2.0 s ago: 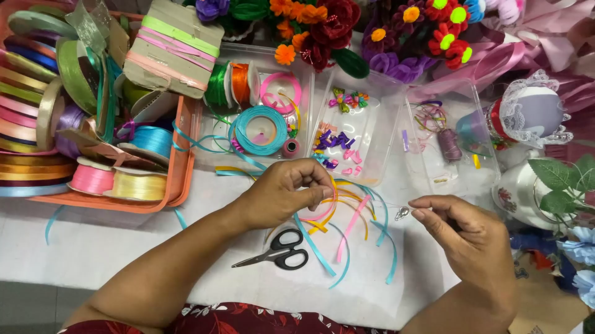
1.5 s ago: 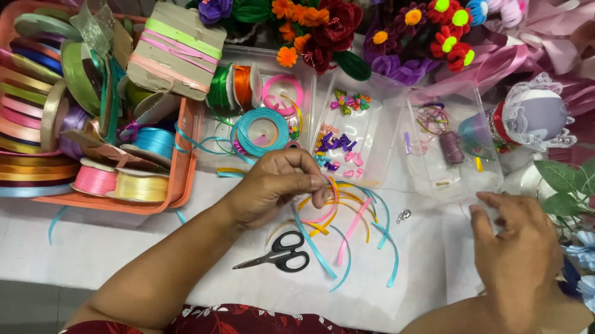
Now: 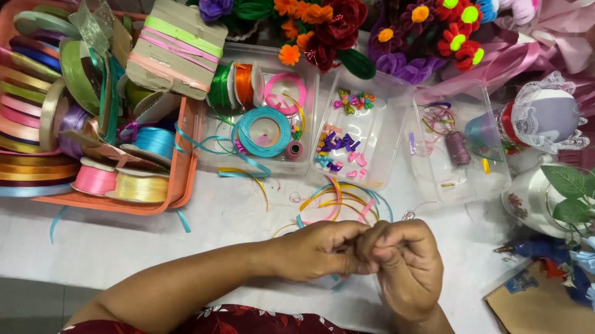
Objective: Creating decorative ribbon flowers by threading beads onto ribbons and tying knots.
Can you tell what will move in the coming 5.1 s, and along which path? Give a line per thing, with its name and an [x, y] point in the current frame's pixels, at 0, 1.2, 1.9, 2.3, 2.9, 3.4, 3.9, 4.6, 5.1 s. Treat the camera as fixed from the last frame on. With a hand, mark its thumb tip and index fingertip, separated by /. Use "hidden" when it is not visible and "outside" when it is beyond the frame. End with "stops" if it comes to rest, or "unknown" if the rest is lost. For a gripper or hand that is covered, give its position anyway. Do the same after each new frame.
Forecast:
short pink ribbon strip: [364, 213] [364, 213] [364, 213] [364, 213] [364, 213] [353, 227] [353, 227] [351, 231] [459, 198]
left hand: [372, 271]/[369, 260] [292, 249]/[295, 254] [283, 264]/[283, 267] [278, 273]/[275, 266] [287, 257]/[272, 232] [293, 276]/[266, 253] [305, 265]/[274, 238] [305, 230]/[274, 230] [301, 229]/[305, 219]
right hand: [383, 251]/[386, 246] outside/[580, 278] [403, 209]/[388, 204] [410, 219]/[396, 213] [423, 210]/[428, 224] [375, 207]/[381, 214] [371, 207]/[380, 209] [370, 207]/[378, 212] [527, 214]/[527, 224]

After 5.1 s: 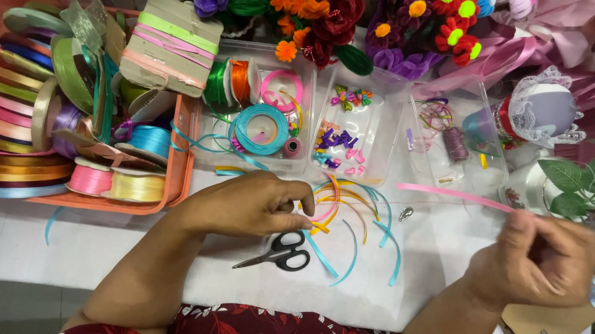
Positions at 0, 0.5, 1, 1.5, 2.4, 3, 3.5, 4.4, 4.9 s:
short pink ribbon strip: [457, 194] [452, 230] [317, 240] [322, 237] [321, 237] [320, 209] stops
sewing needle with thin pink thread: [372, 206] [409, 221] hidden hidden hidden hidden [356, 205] hidden hidden
left hand: [301, 227]/[304, 217] [319, 222]/[297, 215] [349, 226]/[348, 220] [349, 215]/[350, 209] [350, 206]/[356, 204] [349, 208]/[352, 212] [348, 210]/[356, 208] [348, 209]/[352, 212] [349, 211]/[355, 207]
right hand: [526, 209]/[525, 219] [508, 230]/[508, 236] [354, 217]/[357, 218] [356, 211]/[358, 209] [357, 209]/[357, 204] [355, 208]/[360, 205] [359, 204]/[360, 203] stops

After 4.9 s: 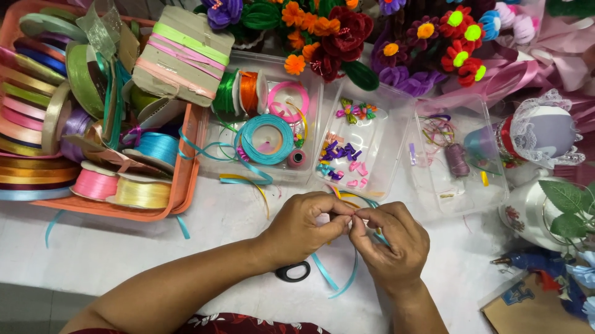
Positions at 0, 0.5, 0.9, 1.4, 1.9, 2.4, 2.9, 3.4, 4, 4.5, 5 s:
short pink ribbon strip: [324, 220] [323, 220] [301, 262] [325, 241] [325, 217] [334, 253] [330, 247] [327, 247] [331, 244] [332, 243] [347, 221]
left hand: [351, 222]/[357, 218] [351, 221]/[357, 220] [348, 217]/[355, 218] [347, 203]/[349, 208] [345, 216]/[345, 219] [350, 223]/[353, 222] [352, 222]/[352, 219] [349, 221]/[353, 218] [350, 213]/[353, 214] [353, 215]/[354, 219] [352, 219]/[358, 218]
right hand: [357, 212]/[362, 213] [358, 210]/[363, 217] [356, 212]/[359, 216] [366, 225]/[351, 207] [363, 217]/[365, 214] [357, 215]/[363, 221] [359, 213]/[364, 224] [356, 218]/[360, 221] [360, 222]/[356, 216] [369, 220]/[370, 214] [359, 219]/[363, 217]

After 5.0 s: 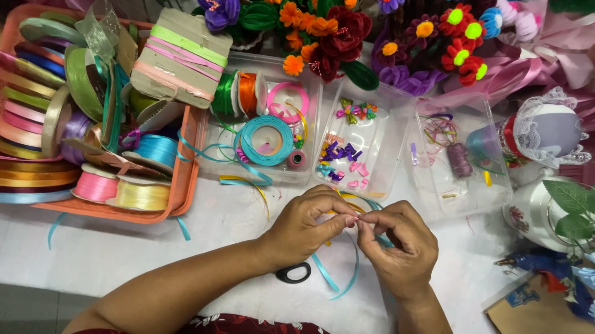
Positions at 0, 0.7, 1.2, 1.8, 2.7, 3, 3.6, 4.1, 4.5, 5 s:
short pink ribbon strip: [347, 221] [355, 220] [340, 219] [325, 229] stops
sewing needle with thin pink thread: hidden hidden [362, 212] [355, 209] [353, 210] stops
left hand: [352, 219]/[358, 218] [355, 225]/[356, 219] [349, 213]/[349, 215] [345, 207]/[345, 211] [346, 209]/[344, 212] stops
right hand: [359, 219]/[363, 217] [360, 218]/[365, 223] [386, 217]/[370, 204] [370, 214]/[363, 210] [366, 212]/[361, 208] [368, 212]/[362, 209] [368, 213]/[360, 209] [368, 214]/[360, 210] [362, 213]/[357, 209] [358, 217]/[356, 212]

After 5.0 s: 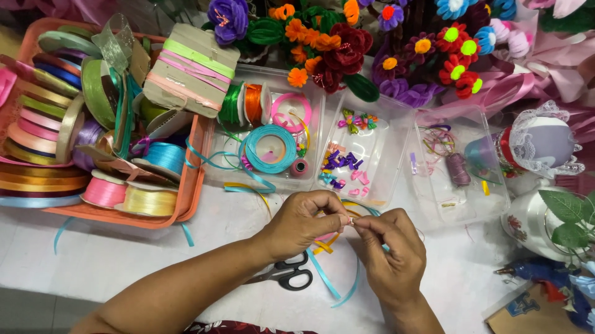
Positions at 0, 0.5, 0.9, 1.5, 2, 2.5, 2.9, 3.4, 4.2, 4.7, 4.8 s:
short pink ribbon strip: [328, 235] [339, 228] [321, 246] [322, 242] [340, 226] [318, 221] [312, 208] [313, 210] [326, 231] stops
sewing needle with thin pink thread: [352, 221] [352, 225] [353, 230] [354, 226] [358, 228] hidden hidden hidden [346, 223] [342, 230] [342, 232]
left hand: [348, 218]/[344, 223] [349, 225]/[346, 228] [349, 230]/[345, 230] [348, 225]/[344, 226] [350, 226]/[346, 228] [336, 199]/[332, 200] [323, 182]/[321, 182] [327, 185]/[327, 184] [343, 209]/[341, 209] stops
right hand: [360, 225]/[358, 219] [361, 229]/[358, 223] [370, 228]/[362, 227] [362, 229]/[365, 223] [362, 238]/[360, 236] [552, 266]/[551, 265] [547, 285]/[578, 296] unknown

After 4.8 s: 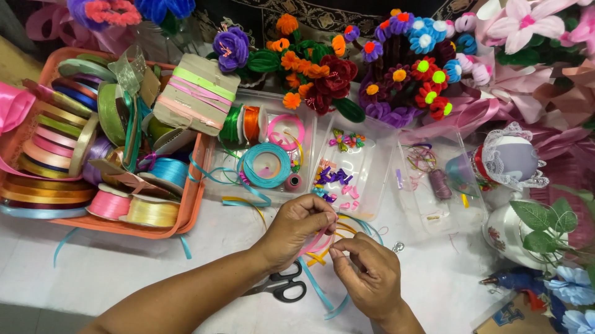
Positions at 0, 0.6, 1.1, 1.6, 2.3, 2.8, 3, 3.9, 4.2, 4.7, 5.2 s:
short pink ribbon strip: [318, 240] [317, 240] [321, 242] [325, 247] [324, 245] [319, 245] [318, 245] [323, 245] [328, 236] stops
sewing needle with thin pink thread: [334, 240] [330, 247] [349, 218] [346, 221] [345, 223] [342, 225] [342, 225] [349, 231] [403, 236] [345, 225] [370, 218]
right hand: [334, 250]/[335, 249] [326, 258]/[328, 259] [376, 236]/[365, 218] [359, 224]/[354, 220] [357, 225]/[351, 221] [352, 227]/[348, 224] [346, 228]/[345, 223] [364, 237]/[362, 236] [533, 247]/[532, 250] [342, 235]/[350, 220] [403, 226]/[401, 227]

